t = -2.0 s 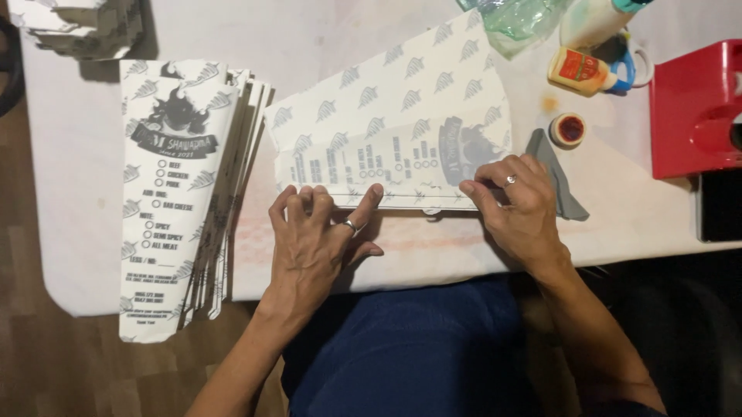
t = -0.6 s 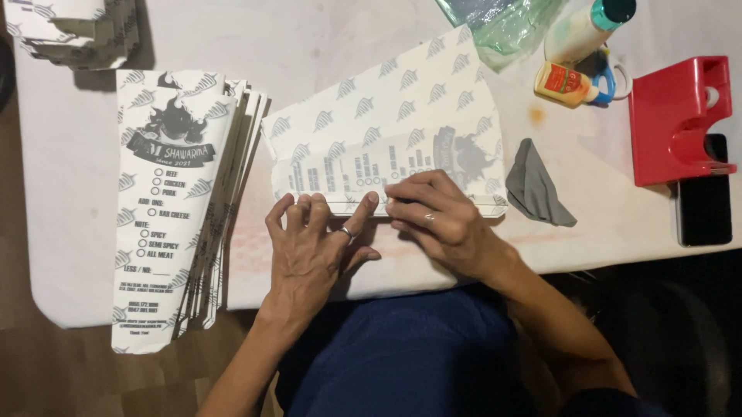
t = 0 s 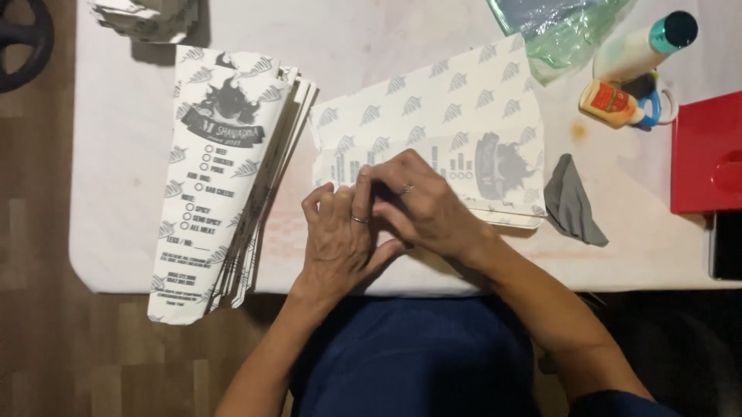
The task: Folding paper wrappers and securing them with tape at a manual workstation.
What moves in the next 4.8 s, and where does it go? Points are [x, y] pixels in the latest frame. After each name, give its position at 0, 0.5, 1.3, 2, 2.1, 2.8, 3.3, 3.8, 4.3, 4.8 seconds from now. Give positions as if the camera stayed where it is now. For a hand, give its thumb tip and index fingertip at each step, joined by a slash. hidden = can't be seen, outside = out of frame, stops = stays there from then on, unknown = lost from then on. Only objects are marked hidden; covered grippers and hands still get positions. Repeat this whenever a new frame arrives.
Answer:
printed paper shawarma wrapper: [438, 133] [433, 139] [414, 123] [454, 138] [453, 138] [436, 142] [436, 150] [426, 140] [433, 128] [421, 135]
small round red and cream jar: hidden [392, 200] hidden hidden hidden hidden hidden hidden [286, 188] [286, 188]
left hand: [408, 242]/[370, 174] [398, 224]/[382, 186] [381, 184]/[369, 175] [358, 181]/[352, 178] [358, 182]/[352, 179] [352, 198]/[344, 184] [354, 193]/[347, 176] [307, 201]/[298, 169] [413, 231]/[416, 212] [431, 219]/[423, 175]
right hand: [365, 207]/[366, 176] [372, 216]/[383, 167] [405, 202]/[410, 188] [435, 230]/[439, 200] [431, 229]/[437, 197] [430, 224]/[432, 199] [429, 230]/[430, 199] [433, 204]/[434, 195] [438, 191]/[445, 195] [433, 44]/[437, 45]

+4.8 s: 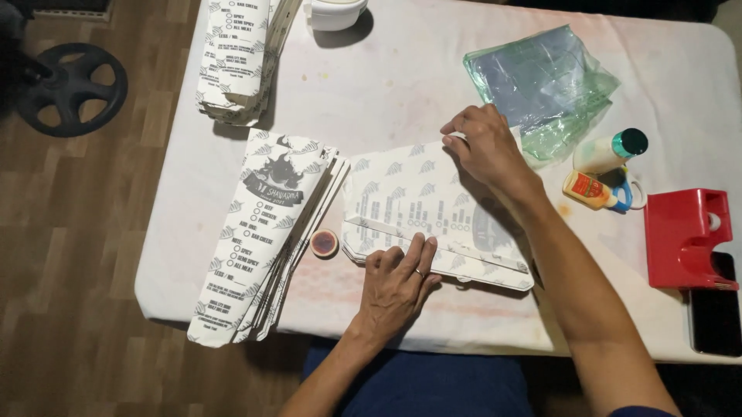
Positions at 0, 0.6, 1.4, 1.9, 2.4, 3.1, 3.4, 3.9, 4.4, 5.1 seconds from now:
printed paper shawarma wrapper: [435, 206] [433, 220] [442, 227] [443, 228] [447, 231] [435, 234] [443, 237] [452, 217] [454, 218] [465, 212]
left hand: [441, 275]/[435, 239] [440, 272]/[432, 240] [388, 230]/[391, 228] [390, 232]/[398, 228] [400, 235]/[405, 236] [410, 260]/[418, 236] [441, 294]/[438, 244] [437, 294]/[425, 261] [435, 288]/[432, 267] [441, 292]/[435, 251]
right hand: [447, 138]/[449, 138] [437, 243]/[439, 242] [464, 252]/[464, 253] [476, 248]/[479, 246] [501, 266]/[498, 265] [503, 274]/[499, 264] [361, 249]/[352, 238] [405, 221]/[398, 214] [326, 208]/[327, 205] [348, 212]/[351, 207]

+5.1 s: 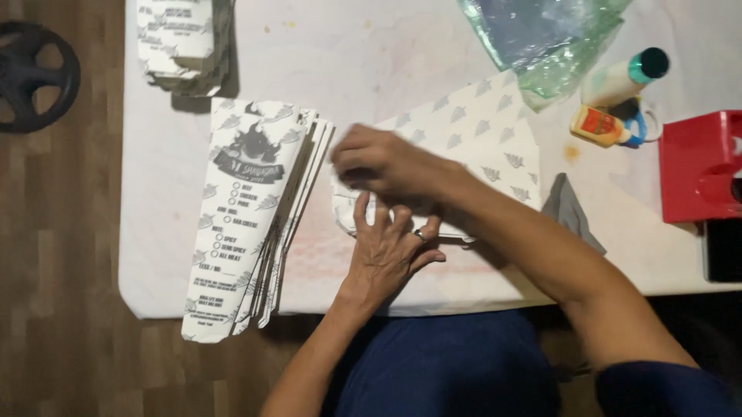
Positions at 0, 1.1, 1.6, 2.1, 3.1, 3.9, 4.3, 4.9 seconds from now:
printed paper shawarma wrapper: [470, 171] [524, 211] [586, 189] hidden hidden [395, 253] stops
left hand: [447, 259]/[437, 216] [419, 222]/[426, 220] [427, 189]/[434, 179] unknown
right hand: [337, 185]/[340, 179] [576, 213]/[580, 211] [708, 245]/outside [699, 238]/outside [707, 244]/outside [573, 238]/[580, 228] [537, 247]/[542, 238] [535, 247]/[541, 239]

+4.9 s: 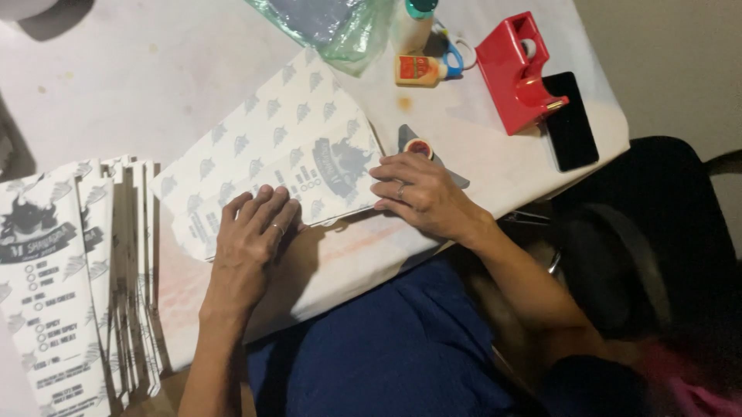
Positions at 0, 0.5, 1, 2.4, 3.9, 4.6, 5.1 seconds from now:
black smartphone: [569, 123] [569, 123] [570, 129] [537, 170] [564, 158] stops
left hand: [306, 222]/[297, 202] [304, 221]/[298, 203] [297, 225]/[298, 203] [297, 222]/[296, 202] [297, 222]/[296, 205] [295, 227]/[298, 204] [279, 232]/[292, 212]
right hand: [371, 202]/[373, 193] [544, 104]/[557, 103] [539, 143]/[587, 128] [517, 195]/[557, 161] [336, 213]/[340, 191] [316, 221]/[332, 199] [320, 219]/[327, 196]

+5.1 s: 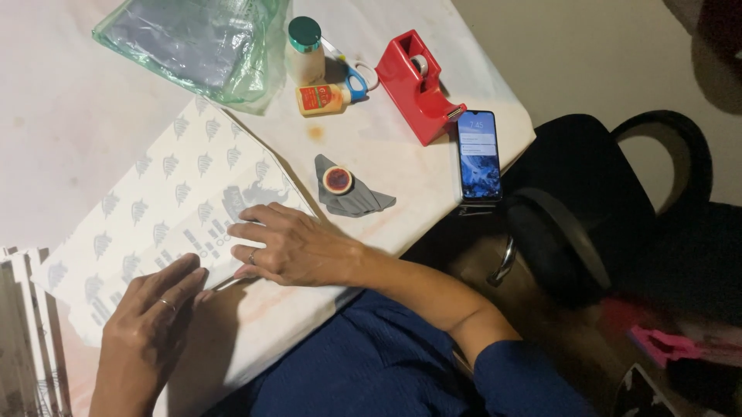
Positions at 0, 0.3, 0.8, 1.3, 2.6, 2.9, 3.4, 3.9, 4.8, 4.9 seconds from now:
left hand: [196, 298]/[205, 275] [202, 293]/[204, 270] [214, 287]/[206, 268] [196, 300]/[197, 278] [177, 303]/[178, 299] [175, 307]/[174, 302] [167, 308]/[175, 300] [163, 306]/[172, 301] [172, 302]/[173, 298] [172, 302]/[173, 298]
right hand: [239, 275]/[243, 249] [243, 276]/[241, 246] [244, 267]/[245, 246] [245, 265]/[243, 245] [234, 276]/[230, 263] [232, 280]/[229, 264] [231, 275]/[234, 270] [230, 274]/[232, 270] stops

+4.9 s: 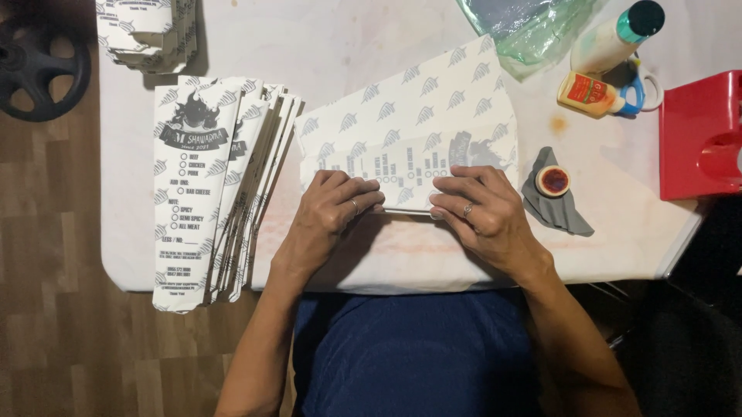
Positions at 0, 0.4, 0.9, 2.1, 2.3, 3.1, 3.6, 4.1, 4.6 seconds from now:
left hand: [381, 201]/[382, 198] [381, 199]/[381, 198] [381, 200]/[382, 199] [380, 199]/[378, 196] [381, 199]/[377, 196] [326, 197]/[322, 194] [319, 201]/[316, 198] stops
right hand: [432, 205]/[432, 202] [426, 207]/[432, 202] [422, 209]/[432, 199] [421, 201]/[431, 199] [421, 198]/[430, 196] [406, 201]/[411, 202] [375, 203]/[378, 203] stops

